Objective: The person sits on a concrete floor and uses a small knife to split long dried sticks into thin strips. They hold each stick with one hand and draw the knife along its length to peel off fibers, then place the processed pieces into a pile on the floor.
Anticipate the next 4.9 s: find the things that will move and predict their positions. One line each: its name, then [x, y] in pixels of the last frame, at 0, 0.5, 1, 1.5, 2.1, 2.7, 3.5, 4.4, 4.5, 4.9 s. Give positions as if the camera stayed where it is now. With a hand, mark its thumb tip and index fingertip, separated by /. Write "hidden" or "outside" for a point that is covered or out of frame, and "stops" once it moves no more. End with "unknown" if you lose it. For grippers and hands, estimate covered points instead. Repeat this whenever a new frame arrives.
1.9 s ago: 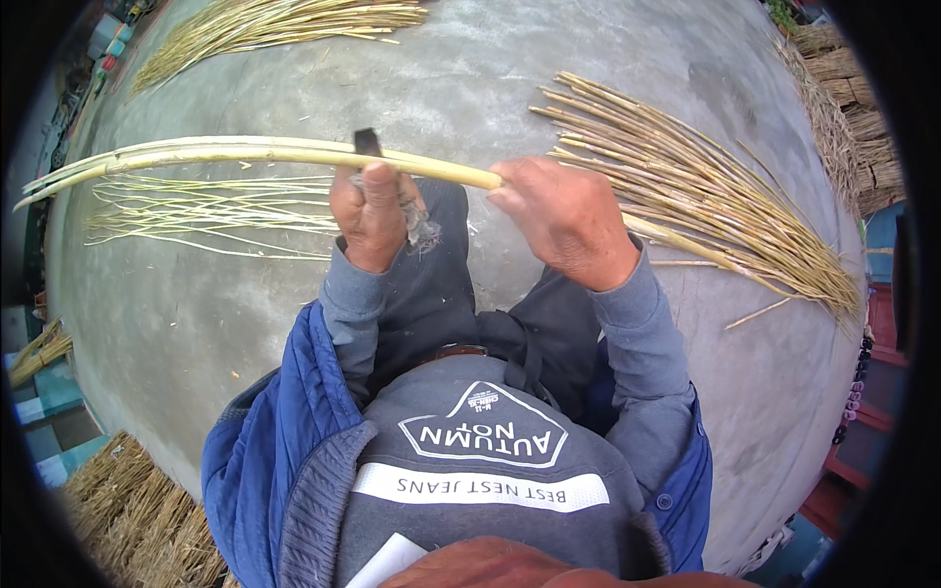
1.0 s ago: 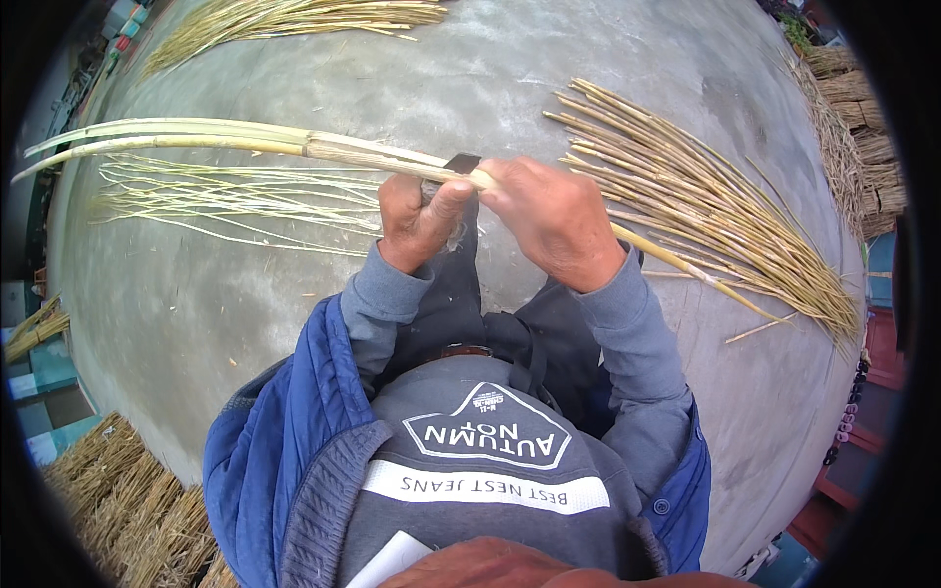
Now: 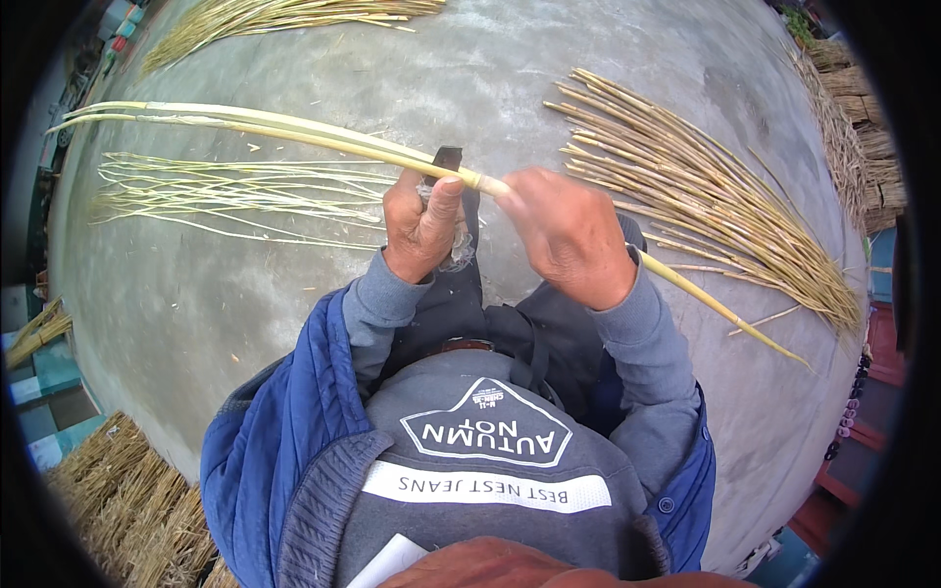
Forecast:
small knife with wrapped handle: [453, 206] [382, 186] [421, 224] [378, 239] [312, 245] [390, 258] [404, 267] [374, 252] [386, 251] [408, 262]
long yellow-green stick: [438, 171] [425, 166] [403, 196] [376, 210] [359, 220] [376, 229] [388, 235] [391, 225] stops
left hand: [449, 187]/[453, 192] [355, 159]/[400, 171] [389, 199]/[413, 203] [350, 219]/[383, 225] [287, 228]/[326, 224] [361, 230]/[390, 245] [375, 240]/[397, 245] [352, 225]/[376, 239] [356, 223]/[379, 237] [379, 221]/[397, 234]
right hand: [508, 206]/[520, 201] [504, 210]/[513, 197] [456, 210]/[468, 204] [407, 226]/[427, 219] [406, 234]/[421, 226] [389, 238]/[409, 232] [386, 242]/[410, 242] [412, 229]/[424, 230] stops

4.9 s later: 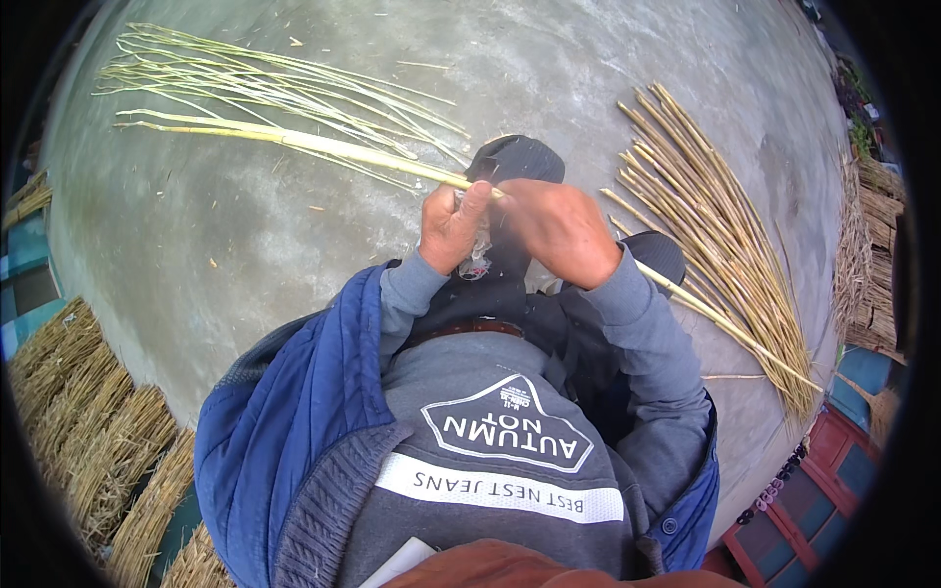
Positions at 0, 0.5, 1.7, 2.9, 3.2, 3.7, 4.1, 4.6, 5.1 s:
small knife with wrapped handle: [478, 229] [442, 199] [482, 232] [484, 221] [491, 231] [474, 180] [443, 173] [403, 147] [364, 118]
long yellow-green stick: [473, 187] [479, 174] [470, 183] [471, 182] [469, 185] [455, 122] [444, 141] [413, 119] [373, 90]
left hand: [464, 175]/[469, 193] [433, 157]/[449, 186] [477, 183]/[483, 204] [477, 179]/[487, 212] [488, 191]/[493, 213] [499, 130]/[487, 166] [457, 132]/[455, 160] [412, 102]/[410, 127] [362, 76]/[366, 100]
right hand: [513, 202]/[521, 209] [525, 201]/[534, 203] [509, 204]/[518, 210] [528, 214]/[542, 221] [522, 217]/[537, 222] [561, 190]/[557, 181] [561, 194]/[559, 195] [544, 168]/[544, 168] [523, 158]/[521, 156]

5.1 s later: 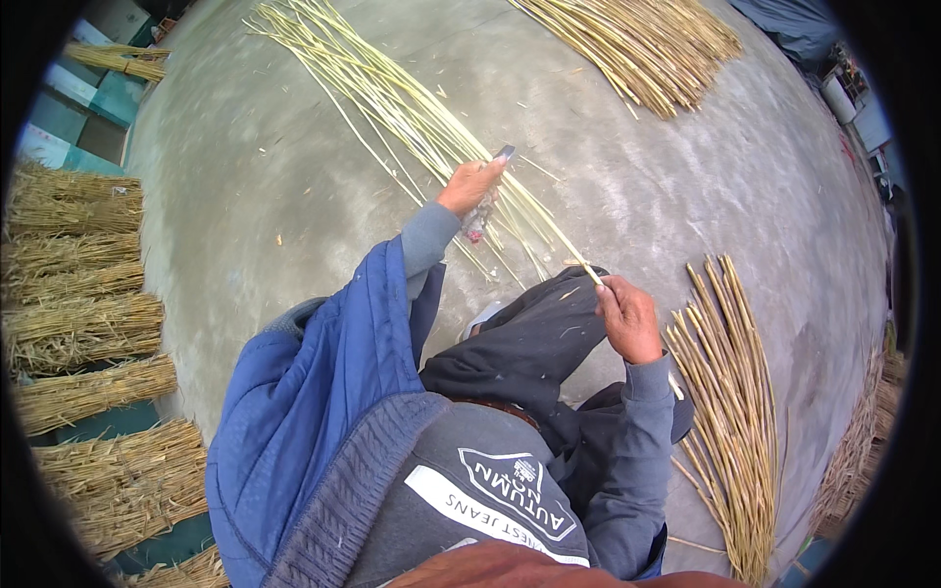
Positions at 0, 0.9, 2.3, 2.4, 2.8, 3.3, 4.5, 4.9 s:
small knife with wrapped handle: [487, 197] [467, 212] [537, 283] [527, 257] [539, 280] [548, 293] [549, 298] [509, 276]
long yellow-green stick: [507, 179] [484, 201] [502, 219] [505, 213] [512, 218] [516, 221] [507, 211] [491, 220]
left hand: [502, 162]/[494, 183] [475, 175]/[473, 198] [551, 245]/[545, 268] [541, 227]/[535, 252] [555, 247]/[546, 269] [568, 261]/[558, 283] [561, 255]/[561, 286] [511, 230]/[523, 257]
right hand: [601, 289]/[599, 287] [569, 277]/[573, 282] [569, 280]/[575, 288] [579, 284]/[586, 293] [584, 290]/[590, 298] [594, 299]/[595, 303] [583, 289]/[587, 277] [578, 276]/[580, 271]

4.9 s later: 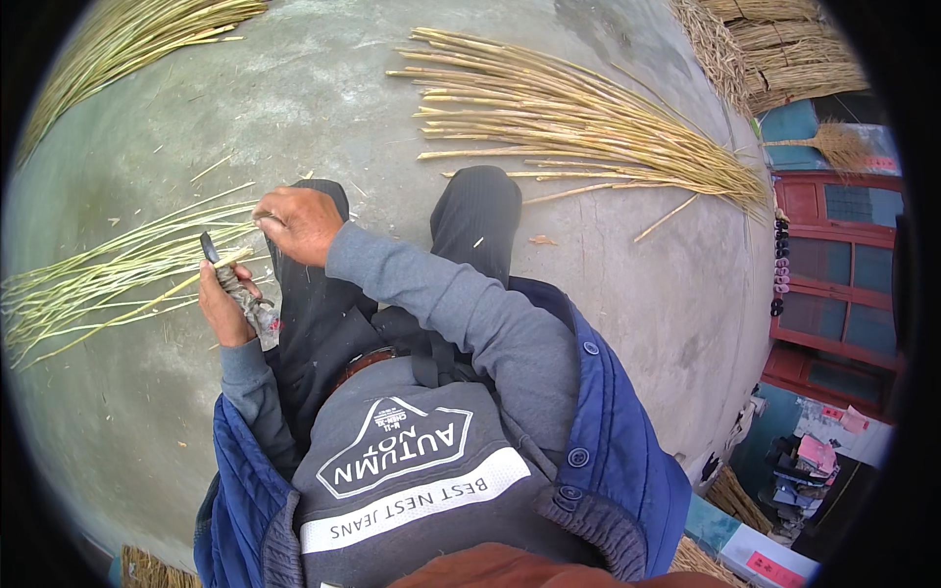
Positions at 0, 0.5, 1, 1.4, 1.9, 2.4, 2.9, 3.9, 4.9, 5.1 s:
small knife with wrapped handle: [241, 290] [241, 281] [226, 271] [183, 266] hidden hidden hidden [293, 196] [166, 271] [87, 299]
long tan dried stick: [588, 175] [588, 175] [588, 175] [588, 175] [588, 175] [588, 175] [612, 126] [551, 141] [586, 183] [568, 170]
left hand: [201, 267]/[231, 265] [218, 253]/[236, 258] [207, 241]/[218, 246] [166, 240]/[178, 244] [240, 264]/[245, 276] [228, 277]/[228, 291] [222, 273]/[221, 287] [300, 172]/[300, 174] [135, 242]/[152, 224] [59, 287]/[66, 268]
right hand: [264, 226]/[263, 220] [296, 229]/[293, 207] [521, 210]/[525, 207] [486, 271]/[491, 270] [475, 219]/[482, 215] [472, 198]/[476, 179] [466, 188]/[463, 185] [449, 160]/[448, 133] [439, 185]/[441, 168] [536, 159]/[533, 143]

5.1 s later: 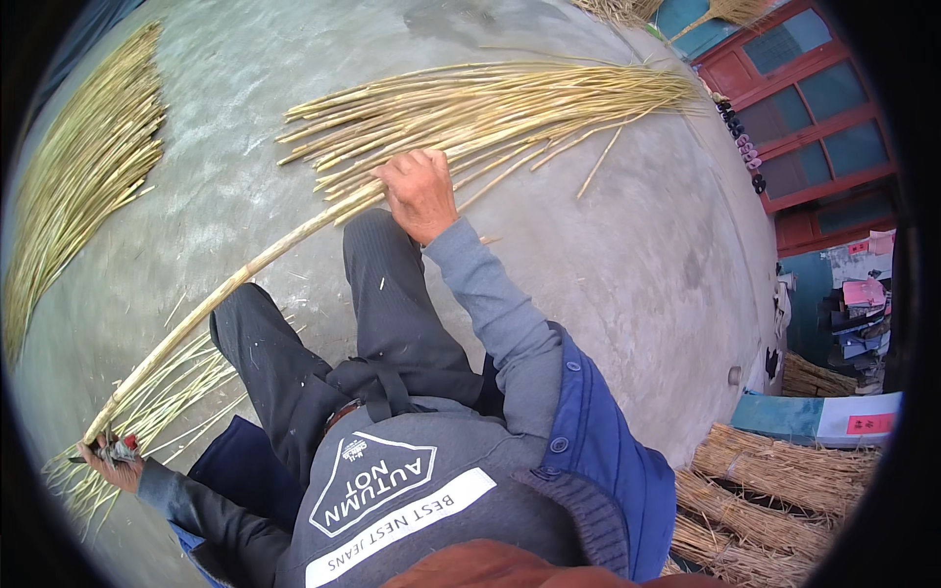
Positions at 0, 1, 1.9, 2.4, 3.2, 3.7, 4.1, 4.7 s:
small knife with wrapped handle: [112, 450] [156, 461] [196, 379] [194, 381] [205, 384] [233, 364] [245, 363] [241, 354]
long tan dried stick: [382, 187] [174, 320] [231, 336] [249, 348] [246, 345] [247, 339] [245, 348] [239, 344]
left hand: [86, 446]/[87, 430] [133, 459]/[138, 453] [201, 361]/[193, 359] [202, 366]/[192, 354] [186, 386]/[211, 361] [211, 367]/[233, 351] [230, 368]/[248, 354] [209, 359]/[232, 344]
right hand: [385, 185]/[371, 174] [267, 294]/[250, 290] [253, 327]/[242, 311] [262, 347]/[246, 326] [263, 355]/[248, 330] [250, 353]/[250, 335] [249, 361]/[253, 348] [247, 346]/[243, 329]

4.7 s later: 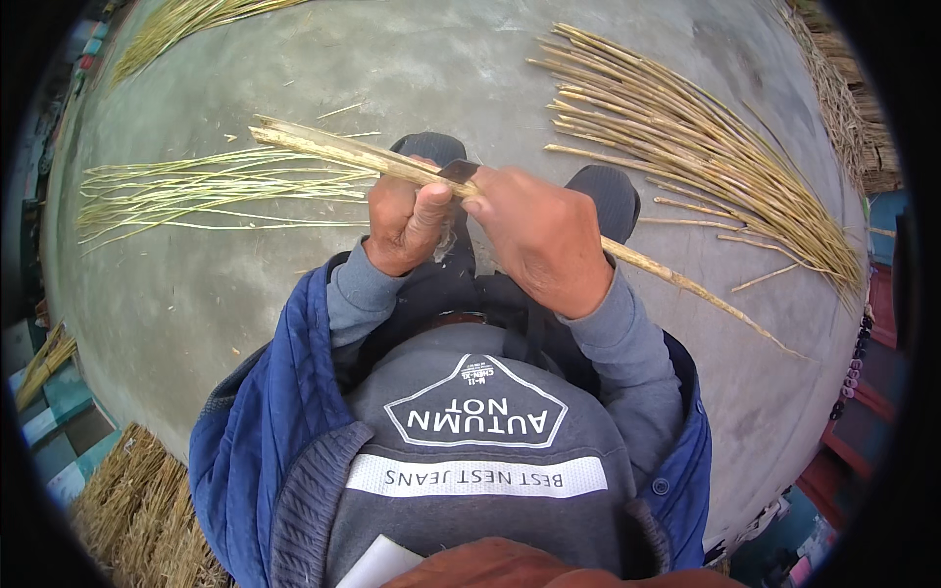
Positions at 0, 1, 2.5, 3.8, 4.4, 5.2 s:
small knife with wrapped handle: [450, 206] [406, 168] [437, 167] [362, 147] [458, 183] [463, 193]
long tan dried stick: [529, 215] [492, 163] [475, 151] [446, 143] [448, 150] [447, 151]
left hand: [420, 187]/[437, 186] [402, 142]/[419, 142] [414, 132]/[430, 146] [334, 113]/[381, 133] [447, 154]/[455, 164] [463, 160]/[462, 145]
right hand: [478, 207]/[490, 189] [521, 191]/[524, 174] [508, 184]/[521, 173] [516, 181]/[513, 162] [502, 187]/[504, 171] [494, 181]/[486, 164]

